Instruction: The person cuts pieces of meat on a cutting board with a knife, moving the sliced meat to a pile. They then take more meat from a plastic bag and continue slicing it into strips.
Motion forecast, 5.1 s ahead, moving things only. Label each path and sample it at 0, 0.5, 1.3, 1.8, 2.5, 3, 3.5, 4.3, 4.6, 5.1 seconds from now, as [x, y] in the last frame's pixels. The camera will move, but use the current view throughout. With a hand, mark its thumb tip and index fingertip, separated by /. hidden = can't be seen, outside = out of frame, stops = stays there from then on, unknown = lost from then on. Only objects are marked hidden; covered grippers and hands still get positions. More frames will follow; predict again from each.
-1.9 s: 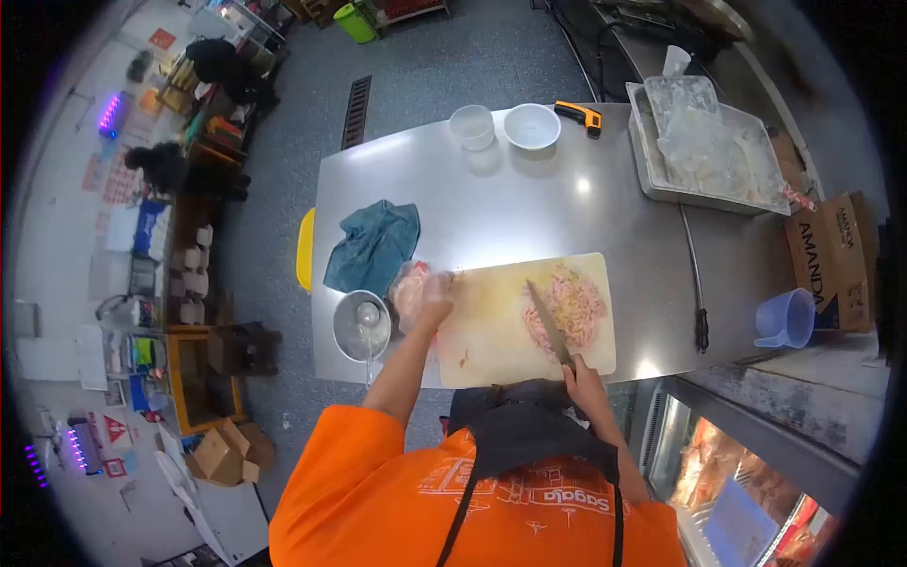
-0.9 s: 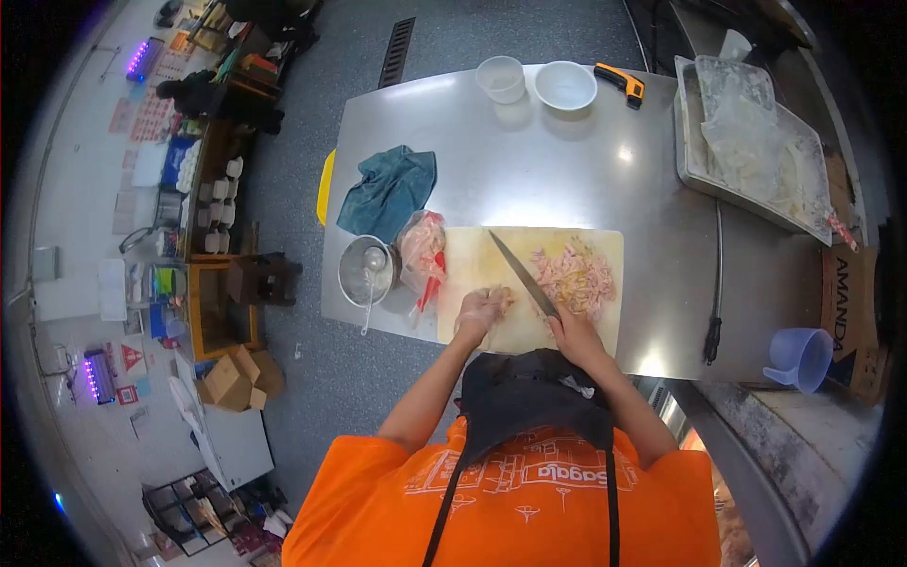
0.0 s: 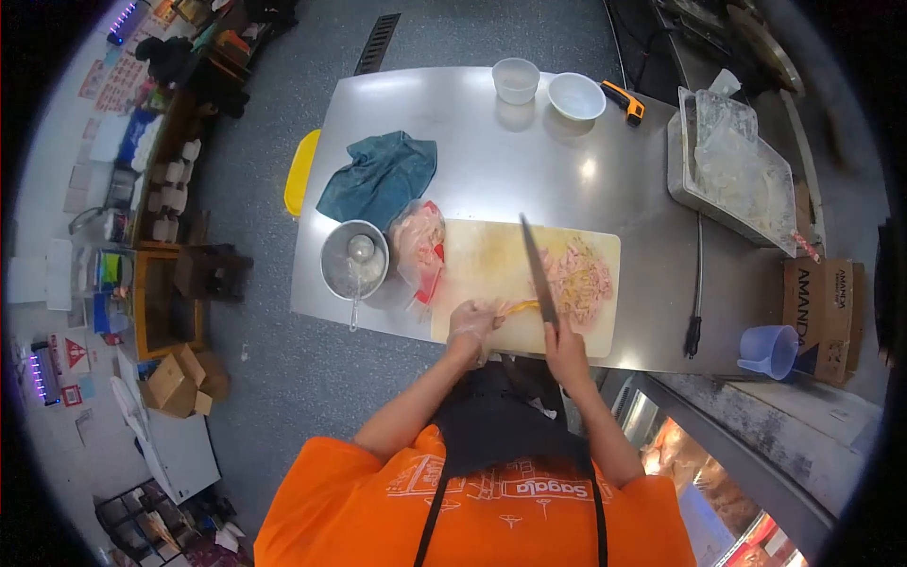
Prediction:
long kitchen knife with black handle: [543, 288] [521, 331] [510, 314] [540, 312] [538, 311] [531, 324] [510, 328] [519, 332] [529, 339] [543, 336]
yellowish piece of chicken skin: [510, 308] [500, 311] [511, 303] [511, 298] [503, 285] [482, 306] [483, 306] [504, 305] [503, 300] [488, 302]
left hand: [495, 305]/[493, 310] [490, 315]/[487, 314] [497, 318]/[498, 310] [502, 294]/[497, 288] [488, 300]/[490, 298] [469, 331]/[471, 325] [472, 340]/[473, 320] [503, 291]/[503, 262] [505, 279]/[505, 251] [514, 359]/[526, 331]
right hand: [551, 324]/[555, 316] [524, 362]/[531, 357] [518, 345]/[527, 342] [534, 343]/[542, 339] [535, 339]/[541, 339] [532, 355]/[538, 351] [512, 360]/[519, 356] [512, 359]/[521, 354] [519, 370]/[526, 367] [526, 366]/[532, 367]

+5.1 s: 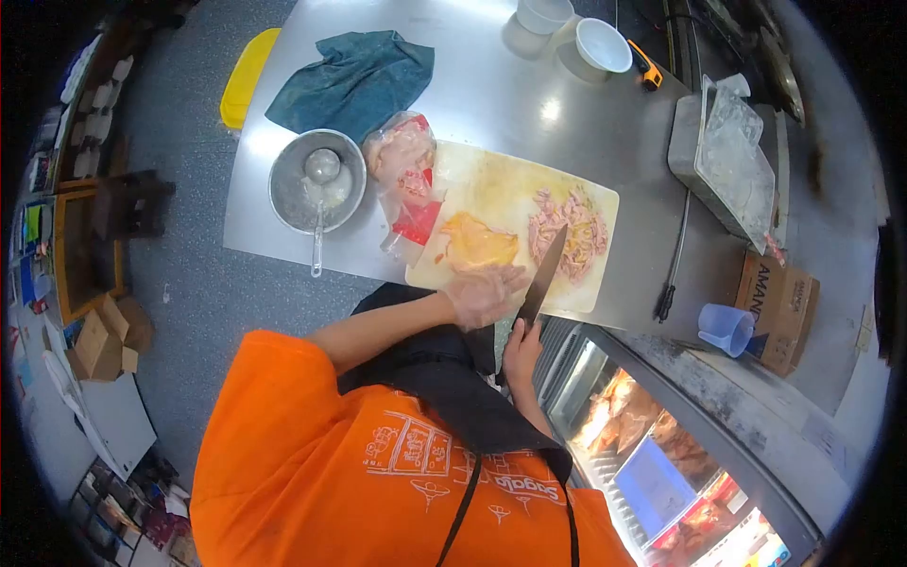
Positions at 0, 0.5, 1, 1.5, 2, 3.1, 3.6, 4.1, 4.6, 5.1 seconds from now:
long kitchen knife with black handle: [539, 288] [538, 279] [531, 270] [550, 266] [510, 259] [503, 217] [482, 160] [477, 280] [472, 277] [469, 275]
left hand: [508, 312]/[520, 281] [509, 233]/[510, 194] [477, 292]/[474, 249] [500, 290]/[513, 268] [482, 233]/[478, 194] [454, 281]/[456, 272] [454, 291]/[453, 280] [451, 284]/[452, 276] [445, 286]/[441, 278] [443, 289]/[440, 282]
right hand: [520, 320]/[522, 321] [523, 312]/[526, 312] [519, 305]/[523, 303] [530, 299]/[531, 302] [511, 295]/[515, 290] [498, 248]/[507, 245] [477, 185]/[488, 180] [481, 316]/[489, 308] [477, 310]/[486, 299] [469, 312]/[479, 307]

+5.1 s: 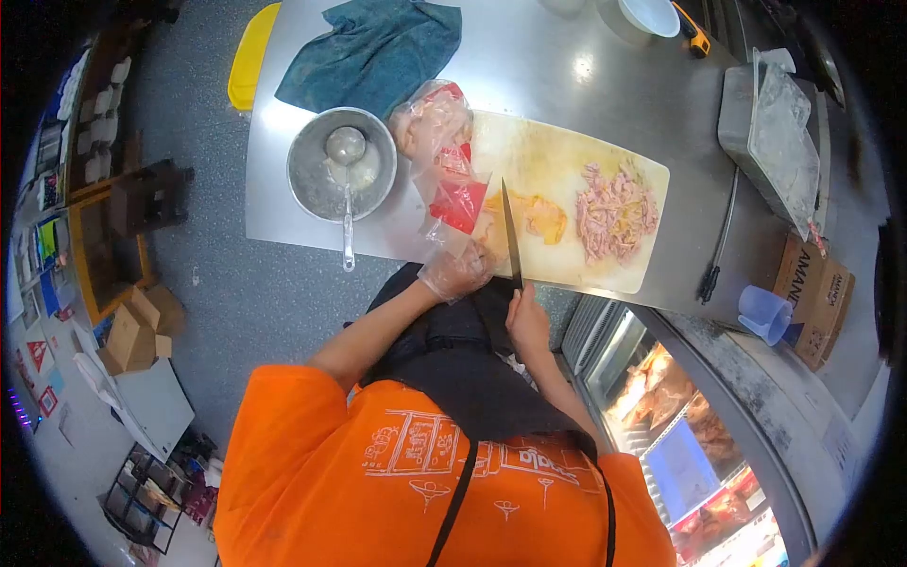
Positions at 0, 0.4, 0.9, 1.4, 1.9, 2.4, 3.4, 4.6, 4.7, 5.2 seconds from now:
long kitchen knife with black handle: [513, 255] [507, 177] [517, 132] [583, 246] [588, 256] [601, 254] [583, 250] [519, 216] stops
yellowish piece of chicken skin: [524, 220] [537, 219] [504, 235] [522, 213] [527, 217] [525, 219] [509, 216] [507, 230] stops
left hand: [485, 270]/[482, 263] [487, 271]/[483, 262] [489, 274]/[482, 263] [538, 240]/[541, 231] [529, 260]/[526, 253] [545, 245]/[544, 239] [522, 243]/[519, 232] [545, 275]/[544, 256] stops
right hand: [513, 296]/[524, 290] [497, 213]/[508, 209] [515, 159]/[521, 160] [580, 280]/[583, 279] [588, 295]/[591, 290] [612, 291]/[612, 283] [606, 279]/[606, 266] [536, 235]/[538, 221] [529, 237]/[531, 220] [523, 230]/[527, 216]

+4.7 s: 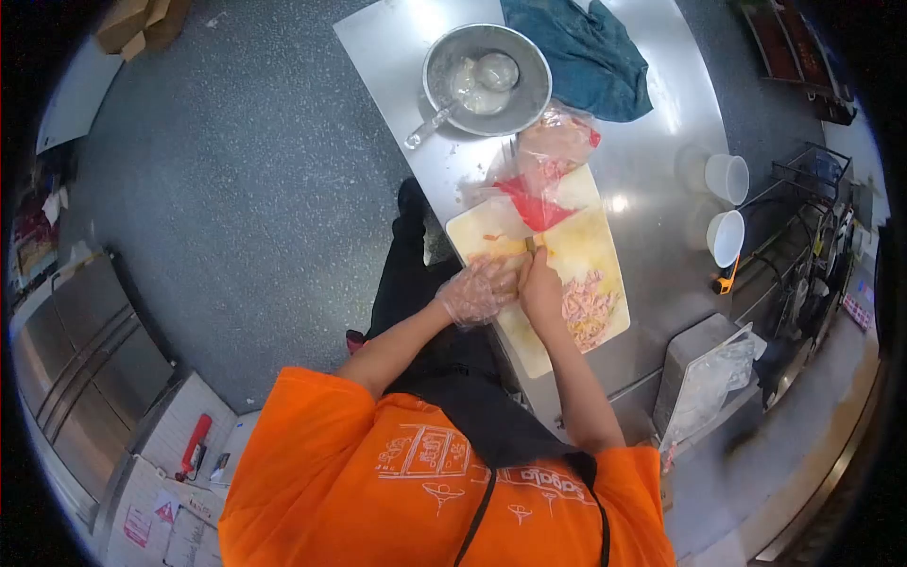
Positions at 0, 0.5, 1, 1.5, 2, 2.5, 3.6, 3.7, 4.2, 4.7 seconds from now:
long kitchen knife with black handle: [530, 247] [530, 250] [533, 283] [535, 258] [555, 327] [560, 355] [571, 357] [569, 353] [574, 359] [576, 356]
yellowish piece of chicken skin: [505, 252] [503, 249] [515, 258] [530, 268] [530, 270] [520, 258] [513, 258] [521, 270] [521, 266] [503, 251]
left hand: [498, 311]/[510, 297] [499, 305]/[513, 292] [497, 312]/[514, 298] [507, 312]/[520, 298] [509, 293]/[503, 280] [527, 235]/[528, 219] [529, 257]/[529, 245] [537, 270]/[536, 260] [530, 274]/[522, 257] [550, 287]/[541, 277]
right hand: [525, 273]/[535, 264] [524, 264]/[535, 258] [529, 319]/[537, 316] [527, 298]/[533, 292] [542, 360]/[548, 353] [545, 385]/[545, 381] [552, 384]/[551, 382] stops

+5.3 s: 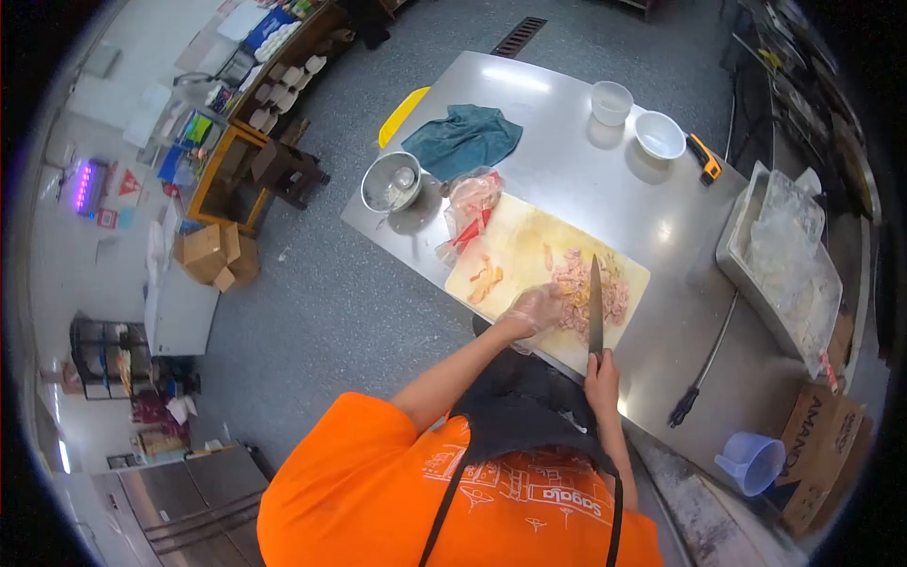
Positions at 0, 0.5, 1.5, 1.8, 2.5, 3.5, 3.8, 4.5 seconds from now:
long kitchen knife with black handle: [595, 320] [499, 288] [553, 308] [582, 310] [633, 307] [544, 286] [532, 291] [528, 294]
clear and red plastic bag of meat: [471, 211] [471, 211] [471, 211] [471, 211] [474, 200] [471, 197] [470, 198] [442, 203]
left hand: [565, 304]/[560, 302] [479, 315]/[475, 312] [484, 272]/[485, 267] [525, 272]/[528, 270] [474, 221]/[468, 224] [484, 195]/[483, 194] [479, 186]/[492, 188] [450, 189]/[455, 183]
right hand: [594, 355]/[597, 355] [513, 312]/[520, 308] [548, 337]/[555, 343] [576, 344]/[581, 348] [627, 335]/[627, 339] [540, 299]/[559, 295] [531, 295]/[548, 295] [519, 305]/[535, 305]

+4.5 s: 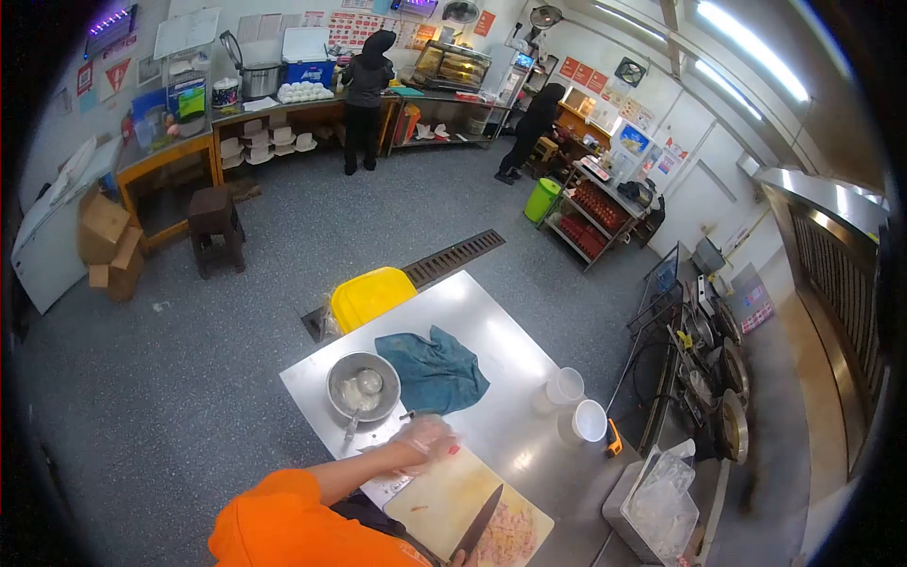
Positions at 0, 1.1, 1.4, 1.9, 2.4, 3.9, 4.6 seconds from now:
long kitchen knife with black handle: [472, 534] [460, 542] [499, 552] [456, 542] [476, 544] [463, 525] [459, 534]
left hand: [455, 450]/[453, 440] [459, 518]/[443, 511] [463, 507]/[442, 509] [437, 525]/[447, 519] [451, 511]/[453, 507] [433, 533]/[441, 529] [444, 531]/[446, 521]
right hand: [466, 544]/[472, 542] [453, 564]/[456, 565] outside [441, 563]/[443, 566] [462, 563]/[462, 566] [451, 544]/[456, 544] [445, 552]/[449, 555]

